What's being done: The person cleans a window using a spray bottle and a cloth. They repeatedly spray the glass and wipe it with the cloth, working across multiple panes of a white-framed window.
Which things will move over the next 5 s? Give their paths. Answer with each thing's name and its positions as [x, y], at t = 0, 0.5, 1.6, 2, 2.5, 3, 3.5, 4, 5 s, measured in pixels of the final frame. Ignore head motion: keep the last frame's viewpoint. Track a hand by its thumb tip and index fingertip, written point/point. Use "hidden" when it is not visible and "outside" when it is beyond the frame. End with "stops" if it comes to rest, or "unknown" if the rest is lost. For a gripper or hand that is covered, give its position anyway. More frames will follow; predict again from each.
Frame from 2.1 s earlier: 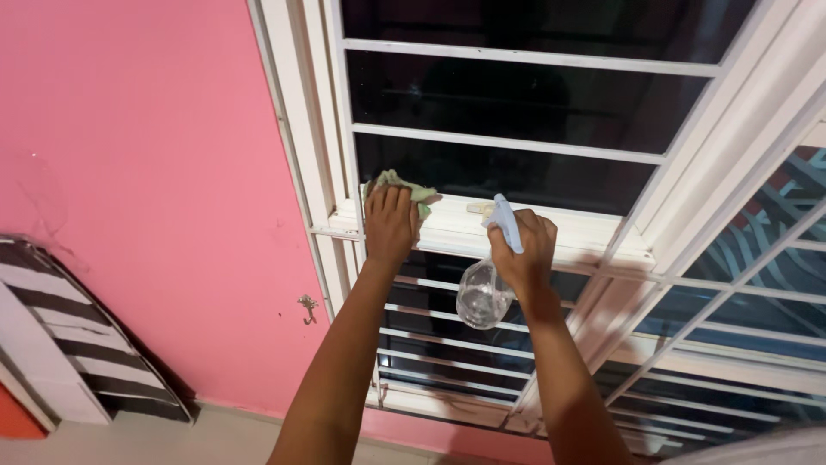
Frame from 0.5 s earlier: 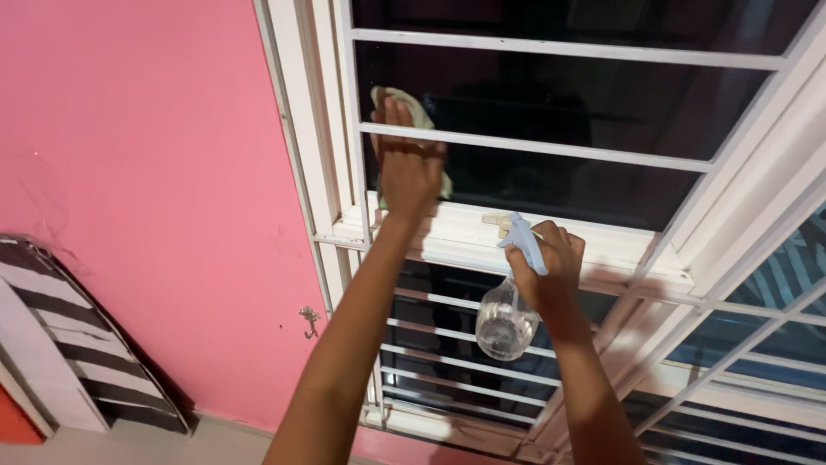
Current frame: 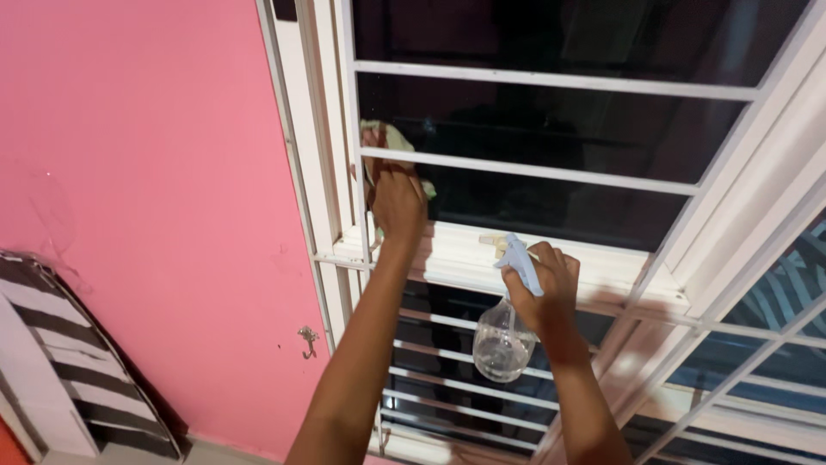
green cleaning cloth: [394, 145] [398, 200] [442, 229] [415, 235] [462, 230] [491, 203] [425, 204] [423, 233] [411, 236]
left hand: [409, 167]/[390, 143] [422, 212]/[399, 202] [461, 253]/[443, 223] [427, 249]/[407, 226] [472, 235]/[465, 208] [494, 228]/[501, 204] [437, 211]/[432, 213] [435, 245]/[430, 241] [433, 258]/[424, 228]

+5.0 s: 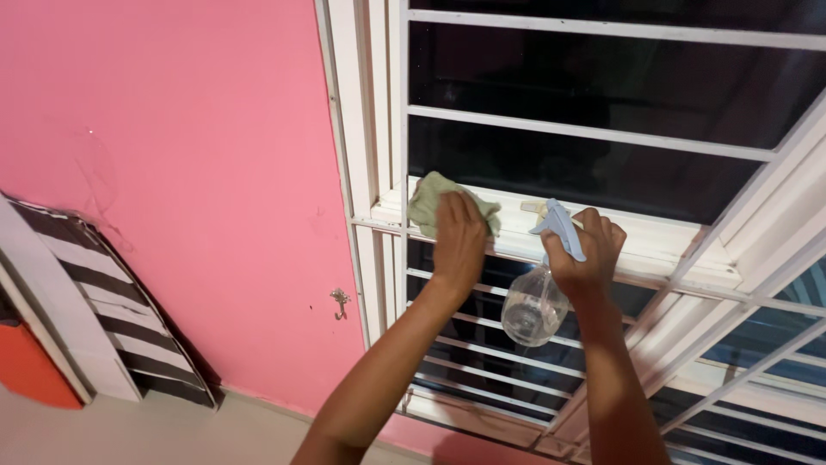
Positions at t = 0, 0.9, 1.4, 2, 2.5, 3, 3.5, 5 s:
green cleaning cloth: [443, 203] [467, 207] [467, 214] [454, 215] [452, 210] [456, 204] [461, 209] [475, 209]
left hand: [464, 227]/[457, 195] [499, 213]/[466, 190] [488, 228]/[472, 202] [463, 230]/[461, 207] [457, 221]/[446, 191] [462, 217]/[455, 191] [472, 215]/[442, 186] [482, 227]/[479, 210]

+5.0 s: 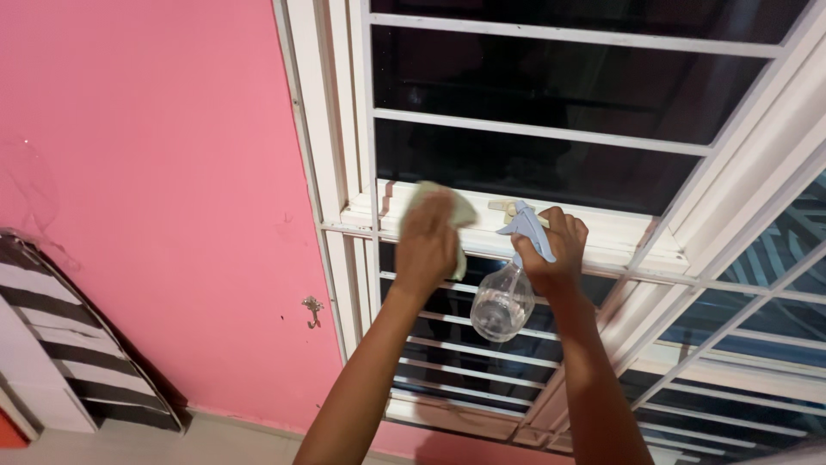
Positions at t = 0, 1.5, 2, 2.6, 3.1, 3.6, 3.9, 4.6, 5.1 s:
green cleaning cloth: [443, 212] [436, 233] [438, 222] [424, 208] [428, 219] [412, 217] [432, 243] [520, 276] [521, 314]
clear spray bottle with pale blue trigger: [506, 287] [504, 289] [508, 288] [510, 286] [513, 284] [527, 295] [545, 296] [540, 368] [543, 360]
left hand: [450, 229]/[446, 213] [441, 237]/[434, 225] [448, 226]/[429, 196] [452, 204]/[440, 175] [440, 235]/[436, 208] [434, 230]/[428, 218] [431, 242]/[425, 237] [511, 334]/[532, 286] [542, 338]/[531, 273]
right hand: [517, 239]/[521, 238] [514, 241]/[517, 238] [516, 240]/[518, 240] [518, 238]/[520, 235] [520, 236]/[521, 235] [527, 245]/[524, 247] [558, 244]/[551, 238] [524, 297]/[549, 262] [564, 307]/[539, 267]

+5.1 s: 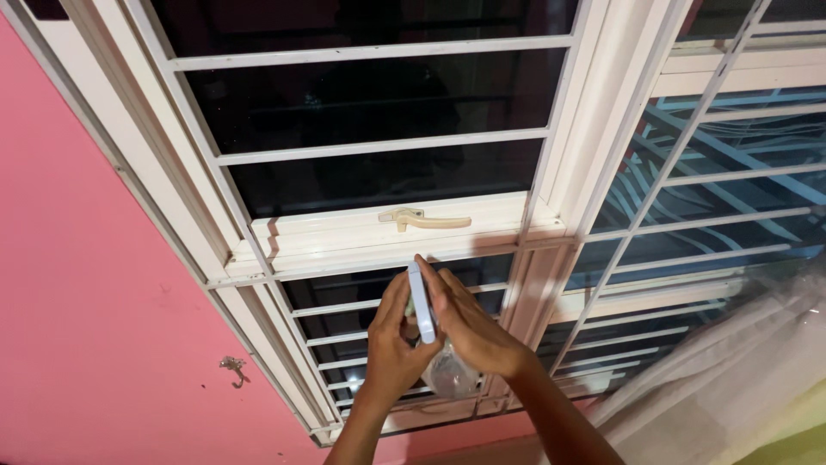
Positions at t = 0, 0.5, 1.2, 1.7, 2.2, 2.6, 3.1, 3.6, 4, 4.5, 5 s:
green cleaning cloth: [413, 313] [445, 260] [552, 105] [488, 22] [498, 8] outside [466, 39] outside outside outside outside
clear spray bottle with pale blue trigger: [443, 351] [415, 337] [374, 187] [356, 107] [358, 113] [368, 125] [373, 118] [376, 115] [376, 115] [373, 121] [335, 121]
left hand: [440, 328]/[415, 269] [415, 273]/[421, 242] [400, 44]/[402, 60] outside outside/[401, 4] outside outside outside outside/[361, 3] outside outside
right hand: [442, 297]/[424, 260] [428, 275]/[433, 264] [520, 104]/[525, 92] [482, 23]/outside [501, 16]/outside outside [454, 17]/[433, 2] [412, 13]/outside outside [420, 34]/outside outside

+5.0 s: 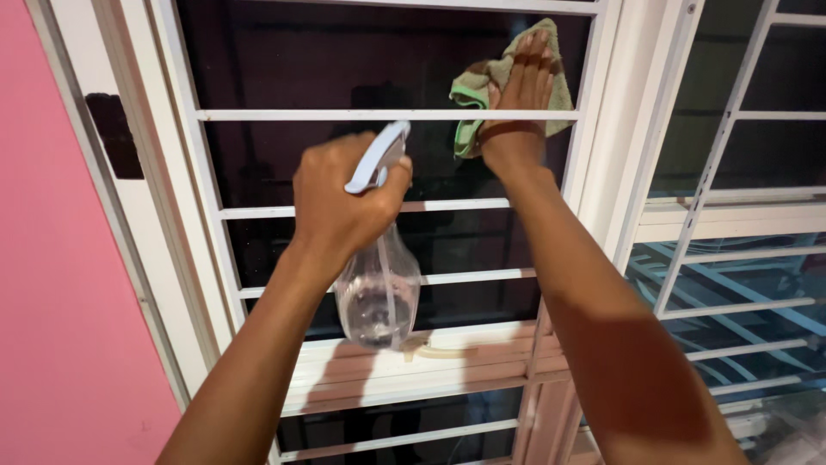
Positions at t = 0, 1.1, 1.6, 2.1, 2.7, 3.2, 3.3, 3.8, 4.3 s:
green cleaning cloth: [514, 88] [456, 101] [521, 83] [450, 109] [437, 144] [525, 66] [476, 74] [509, 85] [438, 169]
clear spray bottle with pale blue trigger: [379, 265] [377, 230] [383, 230] [376, 234] [377, 232] [381, 230] [379, 233] [380, 237] [357, 244]
left hand: [402, 161]/[396, 162] [379, 117]/[360, 149] [378, 112]/[361, 148] [375, 121]/[358, 159] [377, 116]/[358, 152] [378, 117]/[361, 153] [379, 116]/[357, 149] [378, 120]/[353, 149] [368, 124]/[344, 140]
right hand: [492, 88]/[529, 36] [445, 144]/[442, 98] [508, 81]/[531, 31] [462, 133]/[441, 97] [444, 177]/[411, 156] [494, 85]/[501, 66] [470, 120]/[459, 86] [492, 107]/[490, 54] [468, 189]/[413, 189]

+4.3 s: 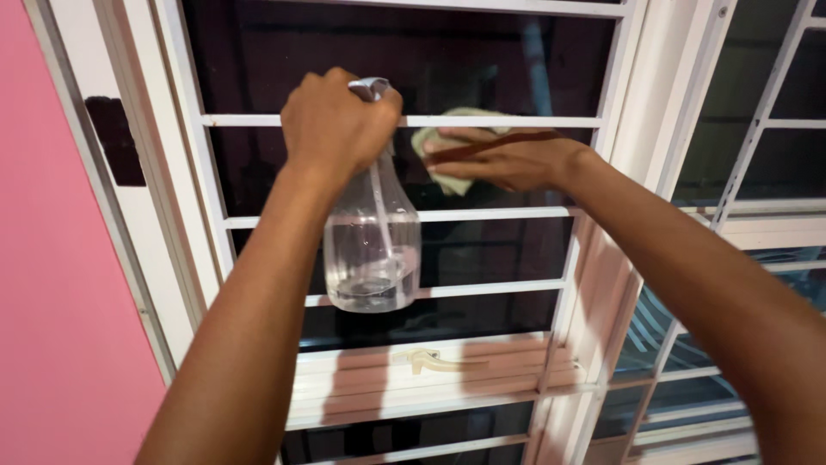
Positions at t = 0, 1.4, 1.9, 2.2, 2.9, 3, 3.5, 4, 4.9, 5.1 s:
green cleaning cloth: [457, 146] [461, 29] [455, 126] [552, 52] [557, 41] [561, 34] [489, 45] [451, 74] [520, 46] [517, 43]
clear spray bottle with pale blue trigger: [373, 221] [382, 207] [378, 207] [380, 204] [376, 204] [376, 204] [374, 205] [362, 203] [379, 194] [379, 192]
left hand: [387, 93]/[361, 111] [379, 83]/[357, 120] [379, 86]/[354, 123] [378, 81]/[349, 116] [376, 83]/[355, 125] [376, 83]/[353, 124] [370, 88]/[347, 125] [372, 87]/[346, 113] [379, 79]/[362, 114] [379, 75]/[362, 113]
right hand: [487, 167]/[430, 166] [451, 68]/[433, 37] [476, 137]/[434, 125] [542, 59]/[554, 24] [542, 66]/[553, 32] [555, 62]/[569, 32] [492, 78]/[487, 33] [455, 110]/[424, 69] [523, 65]/[521, 41] [510, 73]/[508, 45]

